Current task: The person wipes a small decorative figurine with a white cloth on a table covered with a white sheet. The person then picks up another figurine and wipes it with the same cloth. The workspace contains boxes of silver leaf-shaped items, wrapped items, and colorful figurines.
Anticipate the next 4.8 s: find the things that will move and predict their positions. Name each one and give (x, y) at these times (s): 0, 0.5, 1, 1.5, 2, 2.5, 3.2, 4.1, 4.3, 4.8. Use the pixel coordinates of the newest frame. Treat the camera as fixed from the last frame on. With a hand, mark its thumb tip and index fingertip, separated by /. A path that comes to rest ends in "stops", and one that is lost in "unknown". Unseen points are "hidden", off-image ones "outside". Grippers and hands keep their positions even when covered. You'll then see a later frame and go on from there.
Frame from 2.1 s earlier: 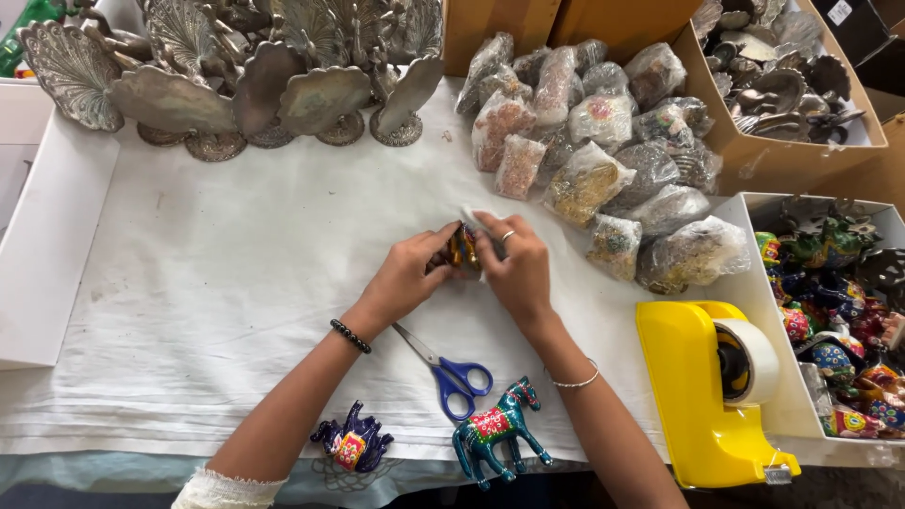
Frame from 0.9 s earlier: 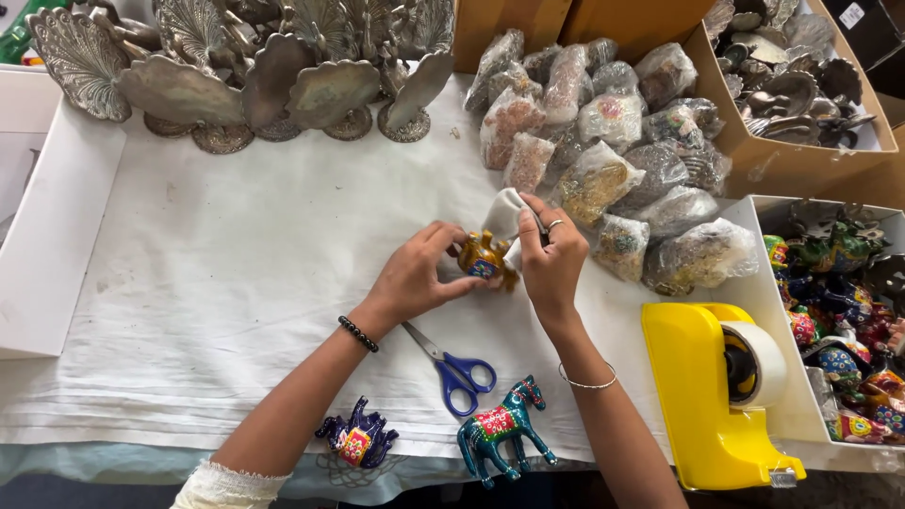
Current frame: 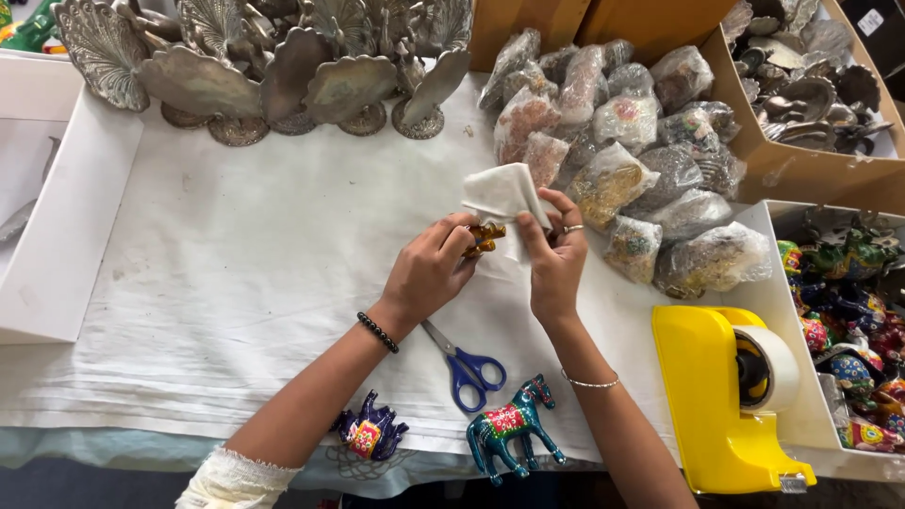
gold painted elephant figurine: (481, 238) (483, 234) (482, 229) (487, 232) (493, 241) (460, 221) (456, 216) (458, 225) (464, 219) (478, 239)
white wiping cloth: (505, 198) (555, 182) (522, 234) (524, 204) (527, 205) (496, 211) (495, 199) (489, 235) (478, 246) (509, 247)
left hand: (474, 259)/(467, 241) (476, 260)/(469, 244) (477, 255)/(466, 241) (477, 259)/(471, 244) (481, 267)/(477, 249) (472, 240)/(451, 217) (456, 229)/(453, 203) (442, 216)/(458, 207) (453, 224)/(467, 200) (473, 252)/(489, 214)
right hand: (529, 217)/(540, 194) (556, 204)/(576, 177) (552, 244)/(538, 243) (532, 233)/(541, 218) (532, 213)/(540, 181) (503, 241)/(505, 206) (506, 233)/(518, 221) (483, 246)/(493, 197) (477, 249)/(495, 212) (516, 221)/(497, 224)

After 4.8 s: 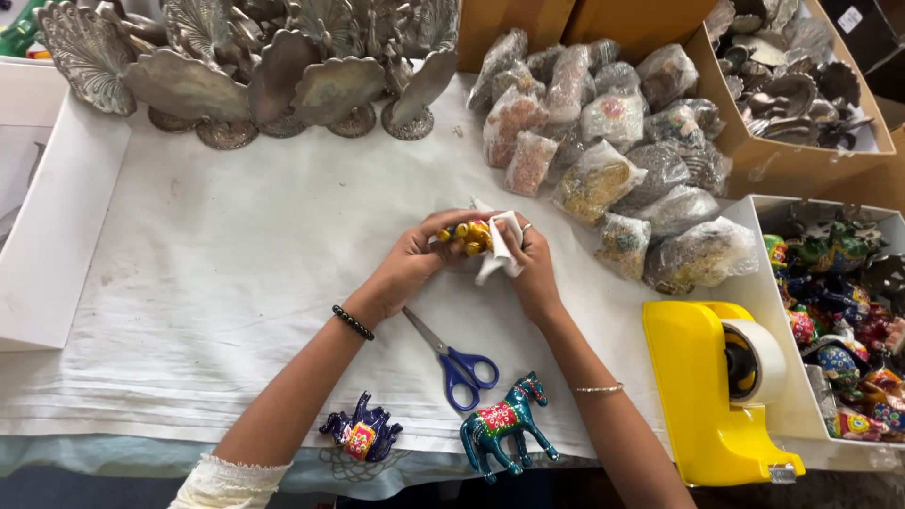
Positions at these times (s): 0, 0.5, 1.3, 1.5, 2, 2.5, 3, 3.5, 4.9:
gold painted elephant figurine: (470, 236) (466, 226) (461, 218) (450, 215) (466, 226) (476, 219) (477, 244) (465, 239) (470, 230)
white wiping cloth: (501, 245) (488, 242) (493, 233) (468, 248) (504, 239) (523, 219) (508, 245) (492, 243) (498, 236)
left hand: (464, 250)/(480, 212) (459, 237)/(469, 208) (452, 221)/(458, 203) (435, 207)/(448, 201) (469, 247)/(476, 225) (457, 232)/(456, 200) (461, 242)/(480, 227) (471, 263)/(480, 223) (460, 237)/(466, 215)
right hand: (508, 218)/(489, 221) (488, 229)/(485, 219) (497, 223)/(494, 210) (469, 250)/(474, 216) (504, 230)/(488, 238) (510, 220)/(509, 207) (516, 217)/(491, 224) (493, 225)/(493, 215) (467, 256)/(487, 216)

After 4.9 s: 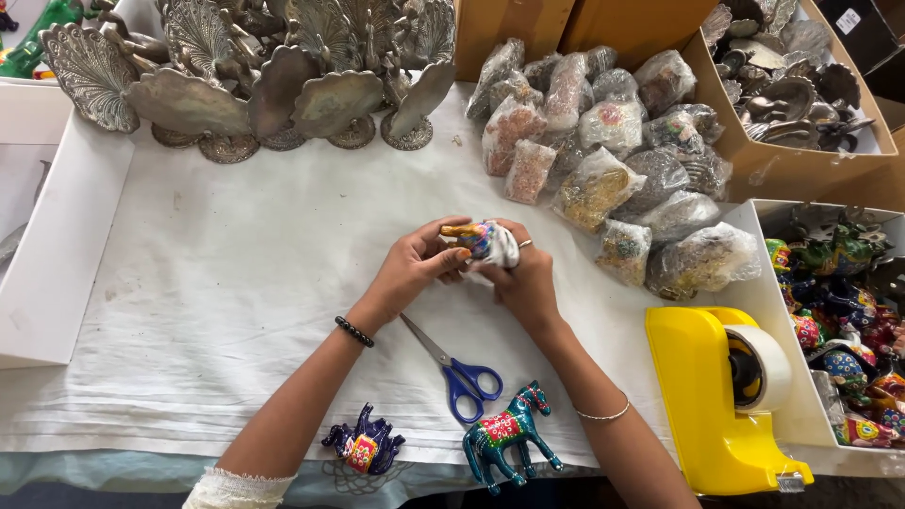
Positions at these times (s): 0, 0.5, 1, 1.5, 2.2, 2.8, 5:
gold painted elephant figurine: (471, 240) (461, 241) (475, 245) (471, 238) (457, 252) (415, 208) (382, 176)
white wiping cloth: (499, 245) (491, 243) (510, 258) (549, 222) (493, 253) (483, 256) (466, 271)
left hand: (461, 247)/(467, 225) (450, 231)/(449, 263) (460, 242)/(450, 262) (459, 237)/(464, 225) (471, 267)/(464, 222) (418, 223)/(413, 175) outside
right hand: (469, 265)/(488, 225) (476, 253)/(487, 224) (476, 268)/(480, 238) (545, 231)/(523, 217) (474, 261)/(469, 253) (471, 261)/(460, 244) (464, 280)/(457, 249)

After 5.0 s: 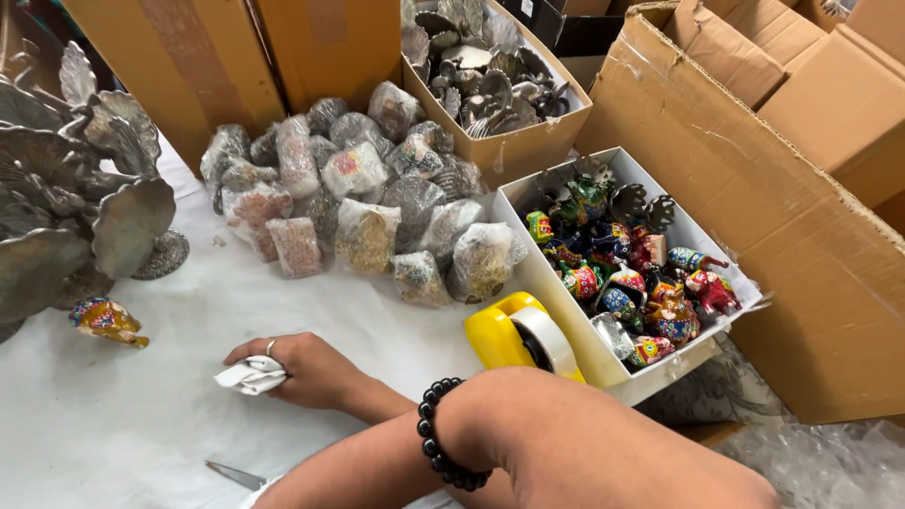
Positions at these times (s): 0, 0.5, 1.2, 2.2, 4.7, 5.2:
white wiping cloth: (252, 375) (269, 337) (262, 343) (217, 341) (244, 332) (235, 337)
green painted elephant figurine: (583, 202) (588, 200) (599, 199) (254, 405) (250, 342) (219, 356)
left hand: outside (576, 228)/(587, 184) (591, 169)/(596, 166) (222, 358)/(220, 301) (247, 362)/(257, 341) (228, 358)/(159, 298)
right hand: (255, 385)/(229, 358) (270, 339)/(278, 329) (260, 349)/(269, 331) (243, 346)/(231, 295) unknown

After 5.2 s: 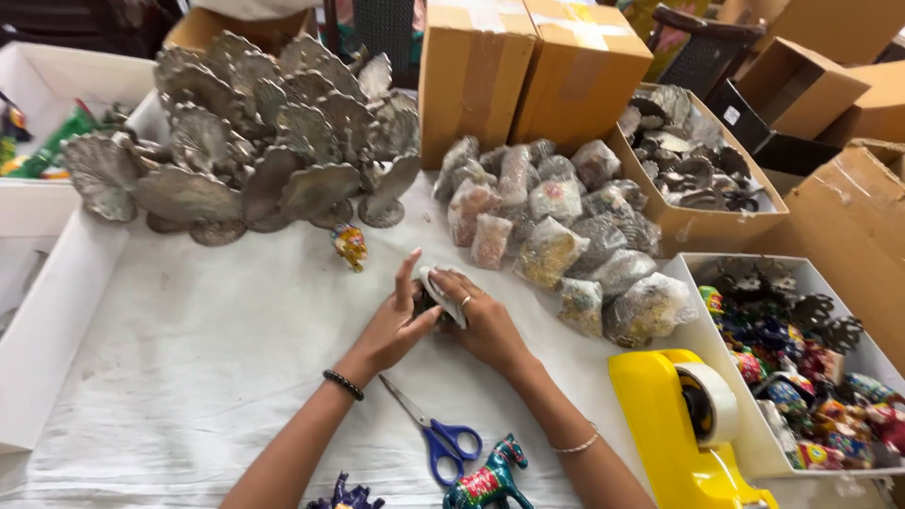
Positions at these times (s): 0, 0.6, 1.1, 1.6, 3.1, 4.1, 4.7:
white wiping cloth: (444, 293) (494, 285) (487, 278) (453, 283) (457, 298) (502, 284) (492, 279)
green painted elephant figurine: (430, 303) (461, 306) (433, 292) (416, 304) (453, 321) (451, 292) (447, 292)
left hand: (432, 307)/(407, 245) (448, 333)/(443, 275) (430, 323)/(430, 276) (435, 323)/(431, 275) (434, 306)/(444, 282) (437, 311)/(433, 294) (435, 310)/(431, 294)
right hand: (434, 328)/(428, 278) (481, 292)/(478, 279) (491, 285)/(487, 268) (437, 323)/(428, 300) (447, 307)/(455, 282) (506, 275)/(509, 260) (495, 283)/(492, 256)

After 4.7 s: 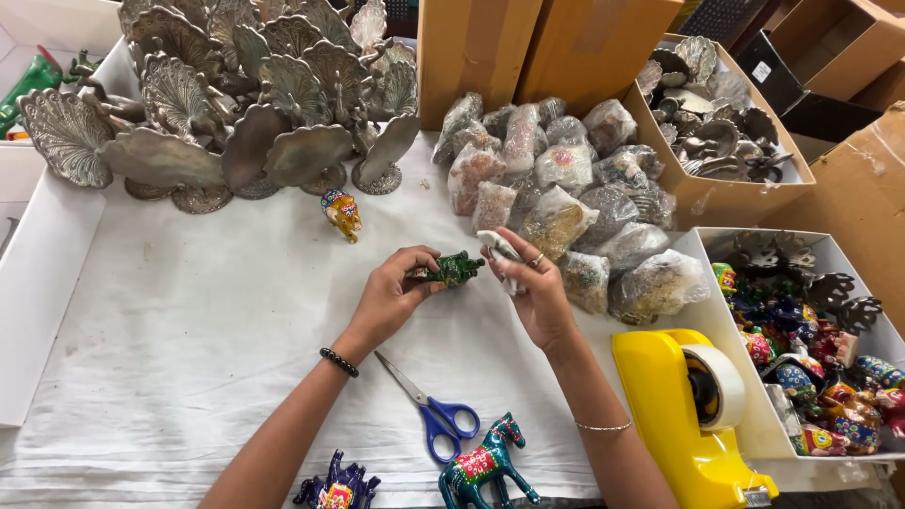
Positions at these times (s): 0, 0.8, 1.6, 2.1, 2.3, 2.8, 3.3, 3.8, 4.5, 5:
white wiping cloth: (501, 256) (488, 266) (487, 272) (470, 284) (472, 277) (498, 279) (502, 272) (480, 271) (480, 268) (479, 261)
green painted elephant figurine: (452, 269) (444, 269) (449, 281) (440, 285) (446, 277) (450, 280) (447, 282) (443, 275) (452, 276) (452, 272)
left hand: (439, 287)/(436, 271) (430, 280)/(434, 261) (429, 280)/(440, 272) (418, 280)/(436, 248) (424, 277)/(433, 257) (451, 316)/(436, 242) (456, 311)/(444, 255) (451, 303)/(436, 251) (451, 304)/(445, 252) (449, 299)/(445, 248)
right hand: (504, 261)/(501, 232) (491, 276)/(487, 262) (509, 274)/(489, 264) (458, 309)/(458, 271) (461, 302)/(462, 263) (483, 269)/(480, 276) (479, 270)/(478, 273) (464, 289)/(466, 260) (467, 284)/(468, 261) (467, 282)/(464, 259)

